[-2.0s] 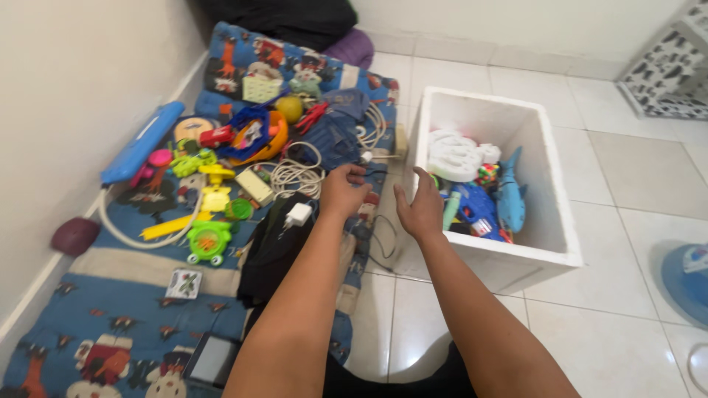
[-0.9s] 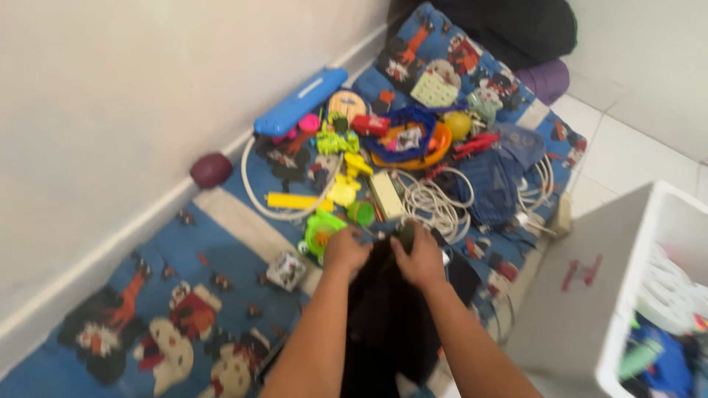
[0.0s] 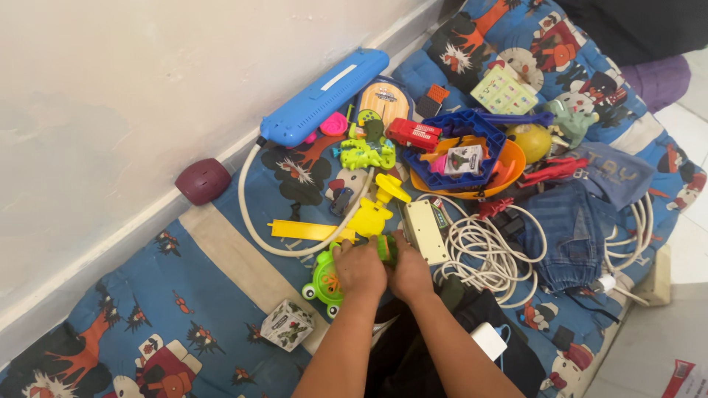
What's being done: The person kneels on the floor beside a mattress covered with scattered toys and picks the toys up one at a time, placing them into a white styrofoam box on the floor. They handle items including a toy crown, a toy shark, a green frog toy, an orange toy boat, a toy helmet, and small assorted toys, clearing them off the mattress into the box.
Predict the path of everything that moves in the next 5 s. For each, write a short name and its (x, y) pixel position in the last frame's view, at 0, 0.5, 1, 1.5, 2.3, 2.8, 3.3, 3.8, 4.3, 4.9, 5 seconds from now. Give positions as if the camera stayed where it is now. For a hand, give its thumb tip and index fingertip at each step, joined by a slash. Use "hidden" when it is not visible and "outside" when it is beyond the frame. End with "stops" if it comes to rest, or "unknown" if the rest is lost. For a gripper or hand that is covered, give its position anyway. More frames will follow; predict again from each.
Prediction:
small round green toy: (383, 248) (385, 247) (386, 247) (388, 248) (448, 264) (557, 337) outside outside outside outside outside
left hand: (375, 261)/(372, 241) (382, 265)/(373, 240) (381, 265)/(376, 238) (385, 266)/(377, 244) (463, 299)/(439, 263) outside/(547, 339) outside outside outside outside outside
right hand: (381, 265)/(395, 232) (387, 265)/(386, 250) (394, 256)/(388, 249) (388, 259)/(387, 254) (467, 271)/(456, 267) (589, 362)/(566, 351) outside outside outside outside outside

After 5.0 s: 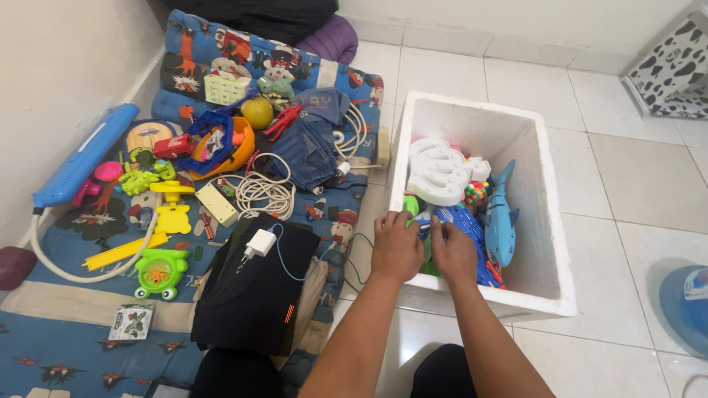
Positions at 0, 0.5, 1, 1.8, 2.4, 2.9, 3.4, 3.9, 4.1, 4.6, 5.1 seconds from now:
green frog toy: (159, 272) (159, 272) (159, 272) (153, 279) (162, 278) (147, 256) (181, 231) (258, 208) (293, 199) (390, 194) (465, 229)
left hand: (418, 240)/(418, 228) (411, 263)/(404, 236) (256, 269)/(243, 257) (118, 293)/(113, 284) (136, 299)/(118, 289) (109, 277)/(92, 271) (141, 256)/(122, 249) (225, 235)/(212, 224) (261, 225)/(247, 212) (371, 217)/(356, 200) (455, 251)/(442, 229)
right hand: (434, 218)/(437, 233) (418, 224)/(425, 233) (380, 223)/(400, 212) (151, 278)/(157, 253) (172, 294)/(159, 252) (134, 283)/(157, 237) (170, 254)/(192, 214) (248, 231)/(273, 196) (284, 224)/(308, 188) (393, 220)/(420, 194) (474, 248)/(505, 223)

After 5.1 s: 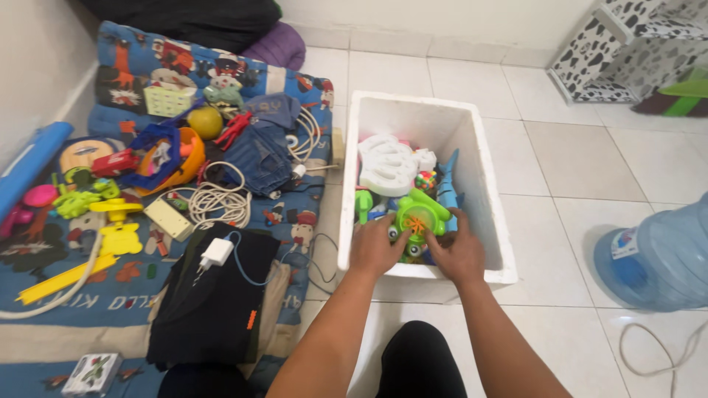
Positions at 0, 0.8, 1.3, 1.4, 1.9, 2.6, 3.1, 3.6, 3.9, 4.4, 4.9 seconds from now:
green frog toy: (419, 219) (445, 186) stops
left hand: (408, 237)/(394, 218) (409, 240)/(407, 230) (409, 238)/(404, 241) (409, 237)/(404, 241) (404, 240)/(399, 242) (276, 238)/(275, 233) (177, 223)/(176, 220) (156, 202)/(145, 184) (159, 201)/(145, 184) (155, 202)/(126, 183) (150, 194)/(115, 184)
right hand: (424, 233)/(451, 207) (435, 222)/(464, 199) (433, 226)/(445, 223) (434, 225)/(445, 225) (441, 221)/(448, 225) (331, 209)/(340, 212) (209, 209)/(220, 207) (161, 168)/(171, 152) (164, 165)/(183, 167) (166, 161)/(171, 165) (179, 167)/(182, 172)

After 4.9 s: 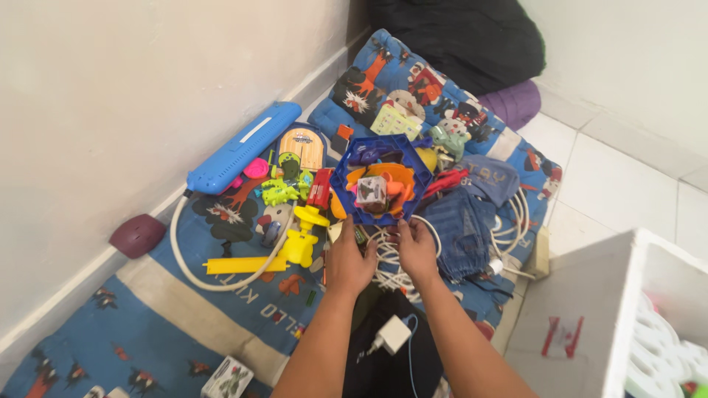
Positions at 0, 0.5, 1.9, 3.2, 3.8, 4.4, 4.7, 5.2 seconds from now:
blue hexagonal toy frame: (381, 179) (423, 219) outside (689, 346) stops
left hand: (374, 244)/(346, 216) (399, 267)/(389, 263) outside outside/(681, 387) outside outside outside outside
right hand: (402, 221)/(397, 222) (460, 283)/(450, 282) outside (651, 394)/(667, 393) outside outside outside outside

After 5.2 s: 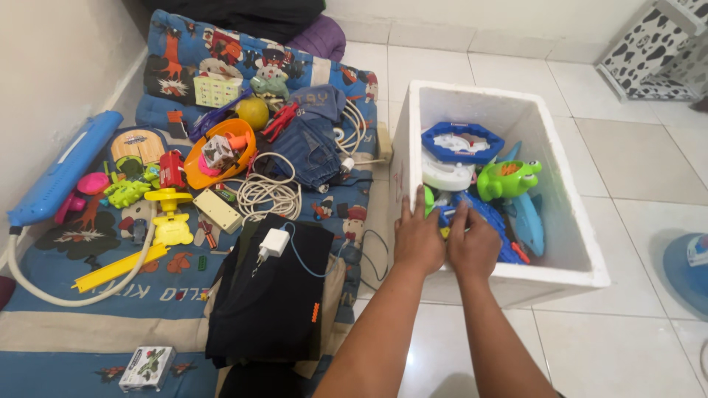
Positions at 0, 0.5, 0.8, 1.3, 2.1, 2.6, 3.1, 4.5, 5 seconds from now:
yellow bear-shaped toy with round base: (170, 218) (170, 218) (170, 218) (170, 218) (170, 218) (170, 227) (199, 201) (475, 198) (459, 190)
left hand: (436, 232)/(435, 206) (431, 258)/(425, 224) (404, 263)/(410, 233) (238, 253)/(237, 245) (162, 266)/(116, 239) (168, 266)/(123, 242) (172, 247)/(124, 227) (438, 213)/(437, 198) (431, 200)/(427, 194)
right hand: (461, 203)/(455, 221) (456, 216)/(455, 233) (435, 217)/(445, 223) (266, 227)/(276, 214) (172, 224)/(167, 188) (149, 225)/(157, 196) (180, 206)/(201, 189) (468, 207)/(492, 199) (462, 204)/(492, 205)

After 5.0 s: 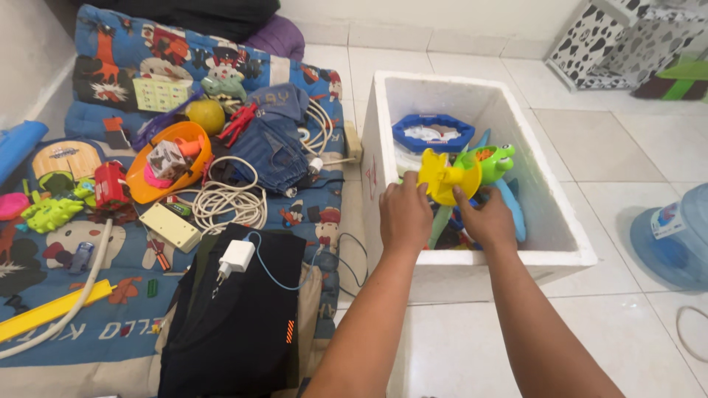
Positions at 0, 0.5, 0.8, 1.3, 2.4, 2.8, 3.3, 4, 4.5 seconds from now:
yellow bear-shaped toy with round base: (448, 178) (444, 190) (443, 201) (440, 204) (435, 194) (428, 180) (431, 187) (435, 211) (429, 218)
left hand: (426, 187)/(421, 181) (431, 187)/(431, 174) (437, 183)/(424, 171) (440, 198)/(413, 154) (447, 200)/(435, 195) (453, 200)/(437, 191) (448, 199)/(434, 190) (446, 244)/(428, 213) (386, 292)/(394, 254)
right hand: (455, 191)/(484, 190) (465, 184)/(473, 198) (462, 184)/(463, 209) (460, 180)/(457, 212) (477, 179)/(463, 216) (482, 177)/(463, 215) (481, 180)/(468, 215) (507, 188)/(482, 214) (435, 189)/(450, 192)

